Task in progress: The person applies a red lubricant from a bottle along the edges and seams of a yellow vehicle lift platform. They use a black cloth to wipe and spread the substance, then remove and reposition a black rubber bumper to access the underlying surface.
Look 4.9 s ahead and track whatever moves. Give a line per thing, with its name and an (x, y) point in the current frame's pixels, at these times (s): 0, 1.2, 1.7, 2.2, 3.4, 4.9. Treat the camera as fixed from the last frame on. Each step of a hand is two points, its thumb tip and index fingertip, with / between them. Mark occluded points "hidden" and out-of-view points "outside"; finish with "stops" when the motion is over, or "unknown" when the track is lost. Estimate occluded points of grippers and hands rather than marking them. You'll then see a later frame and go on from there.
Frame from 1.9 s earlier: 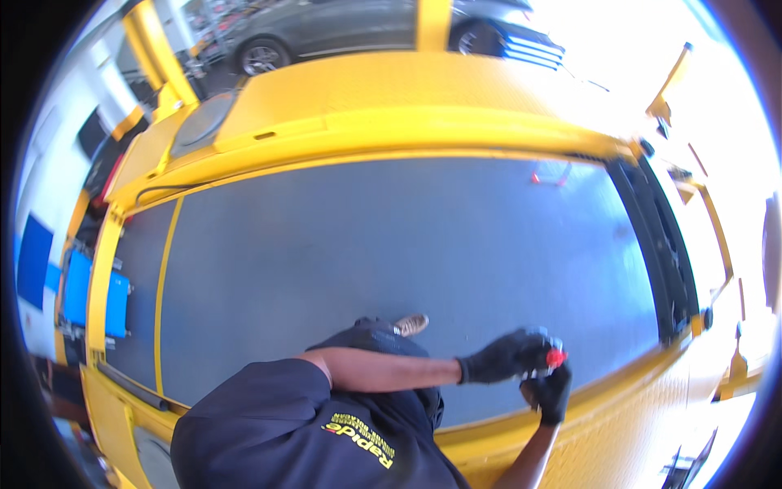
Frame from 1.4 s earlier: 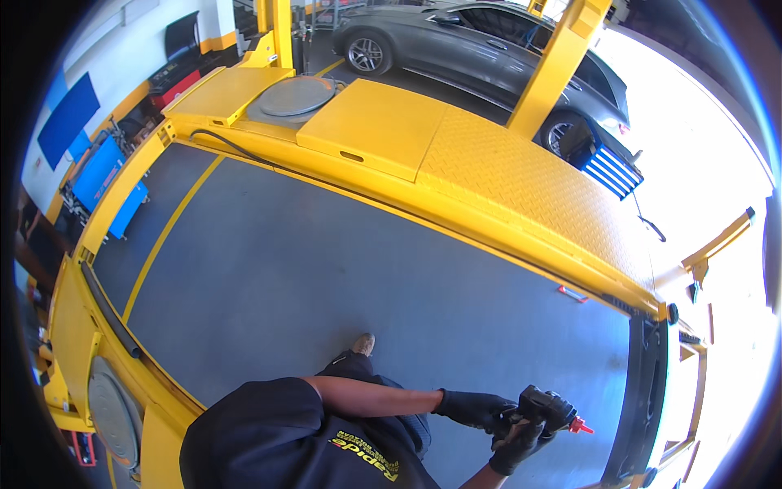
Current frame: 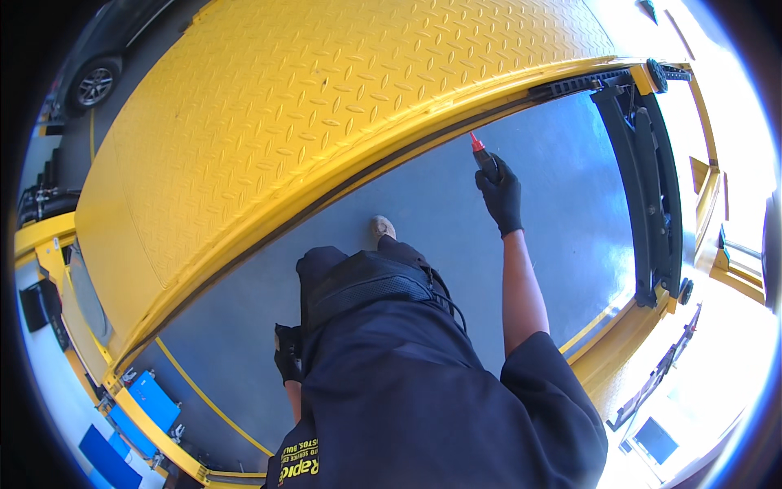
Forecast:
black lubricant bottle with red nozzle: (486, 163) (484, 158) (489, 156) (480, 160) (457, 168) (419, 183)
black cloth: (287, 341) (311, 337) (318, 328) (321, 326) (323, 332) (328, 339)
left hand: (285, 338)/(289, 337) (304, 330)/(307, 327) (321, 325)/(317, 323) (316, 316)/(323, 319) (321, 324)/(324, 325) (327, 334)/(330, 335)
right hand: (480, 175)/(488, 157) (483, 172)/(489, 152) (486, 169)/(491, 151) (478, 171)/(482, 152) (458, 182)/(463, 164) (426, 195)/(427, 174)

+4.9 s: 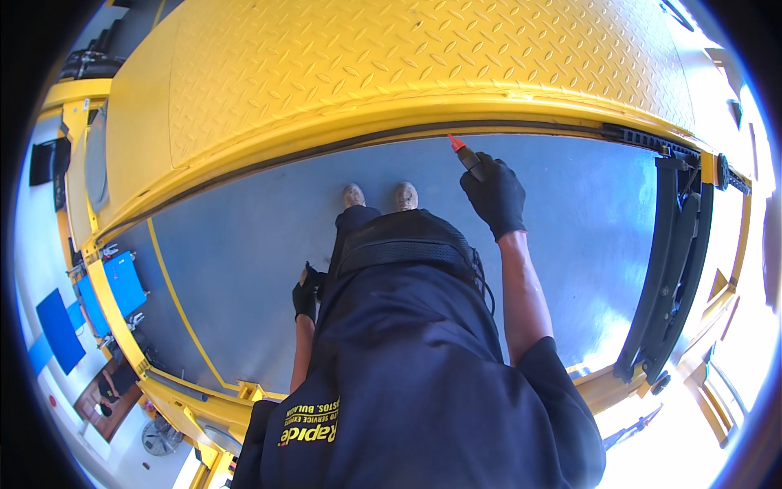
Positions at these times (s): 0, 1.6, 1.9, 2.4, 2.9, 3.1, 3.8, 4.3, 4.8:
black lubricant bottle with red nozzle: (469, 160) (410, 162) (397, 161) (345, 79) (300, 41) stops
black cloth: (313, 279) (318, 290) (317, 294) (279, 263) (175, 150) (186, 117) (210, 77) stops
left hand: (313, 274)/(316, 276) (317, 282)/(319, 284) (316, 289)/(318, 288) (281, 267)/(280, 271) (173, 161)/(169, 142) (177, 124)/(180, 107) (213, 139)/(215, 127) (617, 215)/(619, 208) (671, 221)/(675, 214)
right hand: (469, 177)/(478, 158) (422, 178)/(428, 159) (410, 175)/(414, 153) (353, 87)/(364, 64) (356, 82)/(394, 49) (453, 207)/(478, 199) (406, 328)/(402, 329) (533, 345)/(530, 348) (635, 350)/(640, 354)

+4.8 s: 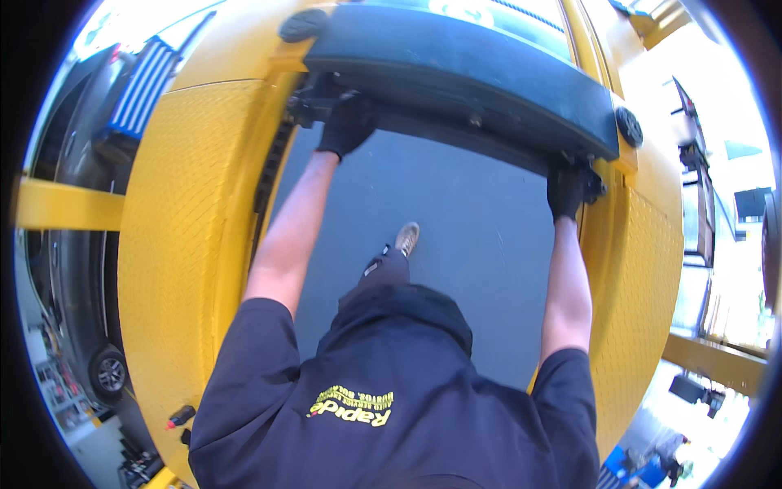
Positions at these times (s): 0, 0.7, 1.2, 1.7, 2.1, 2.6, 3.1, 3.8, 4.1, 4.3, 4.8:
dark blue-gray rolling jack beam: (464, 86) (454, 87) (469, 85) (457, 86) (455, 92) (449, 93) (446, 86) (469, 92) (471, 89) (467, 89) (457, 88)
left hand: (372, 110)/(368, 100) (375, 107)/(372, 106) (380, 107)/(374, 109) (369, 118)/(359, 119) (368, 128)/(359, 131) (366, 135)/(357, 138) (369, 133)/(359, 135) (353, 133)/(344, 131) (343, 135)/(334, 140) (347, 131)/(337, 140) (356, 134)/(340, 125)
right hand: (554, 166)/(563, 156) (536, 155)/(536, 155) (547, 160)/(547, 153) (540, 160)/(539, 156) (541, 161)/(543, 159) (539, 166)/(540, 162) (543, 161)/(545, 157) (535, 151)/(541, 153) (537, 156)/(542, 153) (540, 152)/(546, 150) (550, 156)/(563, 145)

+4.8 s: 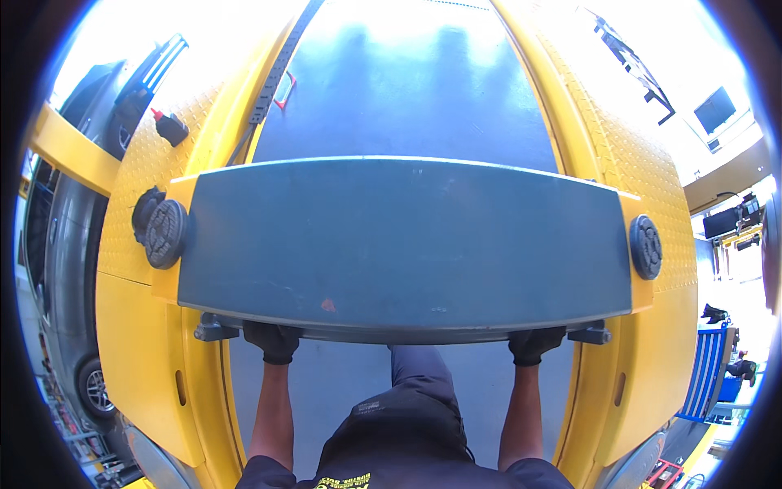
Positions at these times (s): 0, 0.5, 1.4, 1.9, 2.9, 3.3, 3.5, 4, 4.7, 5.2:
black lubricant bottle with red nozzle: (171, 128) (171, 128) (171, 128) (171, 128) (171, 128) (171, 128) (171, 128) (172, 142) (532, 336) (559, 351)
black cloth: (145, 213) (145, 213) (145, 213) (145, 213) (145, 213) (145, 213) (145, 213) (145, 213) (156, 230) (261, 187)
dark blue-gray rolling jack beam: (406, 247) (395, 155) (436, 24) (435, 11) (440, 5) stops
left hand: (287, 315)/(276, 294) (304, 220)/(297, 229) (368, 52)/(362, 57) (382, 24)/(377, 28) (335, 253)/(333, 255) (258, 268)/(255, 255) (189, 297)/(185, 281) (143, 359)/(141, 347) (166, 244)/(156, 232) (261, 196)/(266, 196)
right hand: (523, 317)/(543, 296) (537, 232)/(543, 224) (524, 86)/(532, 87) (515, 58)/(522, 56) (542, 295)/(546, 299) (448, 175)/(448, 175) (330, 111)/(329, 109) (180, 150)/(184, 145) (528, 326)/(536, 321) (544, 346)/(552, 341)

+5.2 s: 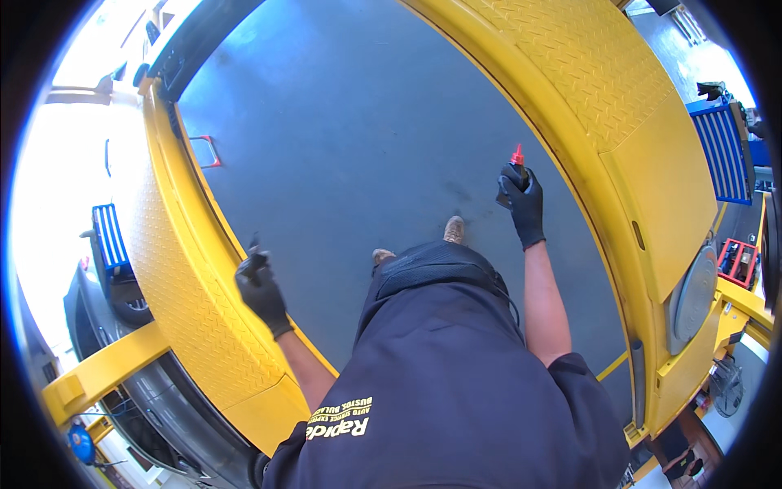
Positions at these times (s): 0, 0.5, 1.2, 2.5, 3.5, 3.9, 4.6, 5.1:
black lubricant bottle with red nozzle: (513, 178) (528, 172) (519, 226) (514, 208) (501, 256) (535, 273) (567, 241) (565, 227)
black cloth: (255, 259) (337, 123) (401, 29) (401, 38) (335, 103) (365, 109) (372, 158) (400, 142)
left hand: (260, 262)/(261, 258) (329, 129)/(326, 121) (399, 27)/(400, 25) (394, 17)/(411, 26) (348, 106)/(347, 107) (384, 105)/(384, 109) (379, 163)/(378, 161) (406, 141)/(408, 142)
right hand: (504, 179)/(509, 170) (520, 174)/(524, 168) (520, 223)/(523, 225) (509, 205)/(514, 209) (499, 254)/(502, 258) (526, 267)/(529, 271) (553, 238)/(557, 241) (549, 227)/(552, 231)

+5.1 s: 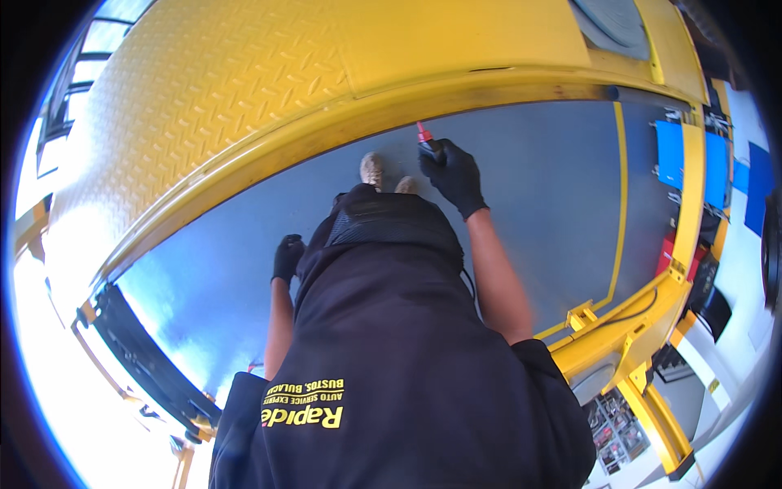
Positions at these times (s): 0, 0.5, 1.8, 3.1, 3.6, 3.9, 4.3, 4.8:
black lubricant bottle with red nozzle: (431, 148) (434, 150) (425, 150) (432, 148) (445, 145) (453, 142) (467, 139) (484, 135)
black cloth: (298, 248) (288, 236) (382, 179) (388, 178) (389, 176) (392, 173) (413, 169) (439, 165)
left hand: (299, 242)/(300, 236) (288, 230)/(288, 224) (391, 170)/(403, 146) (397, 172)/(410, 144) (398, 169)/(411, 141) (401, 167)/(413, 140) (422, 163)/(433, 137) (445, 158)/(453, 133)
right hand: (425, 158)/(432, 151) (427, 158)/(437, 153) (419, 161)/(433, 158) (427, 158)/(440, 160) (439, 153)/(450, 159) (448, 151)/(458, 156) (464, 147)/(472, 154) (483, 145)/(491, 149)

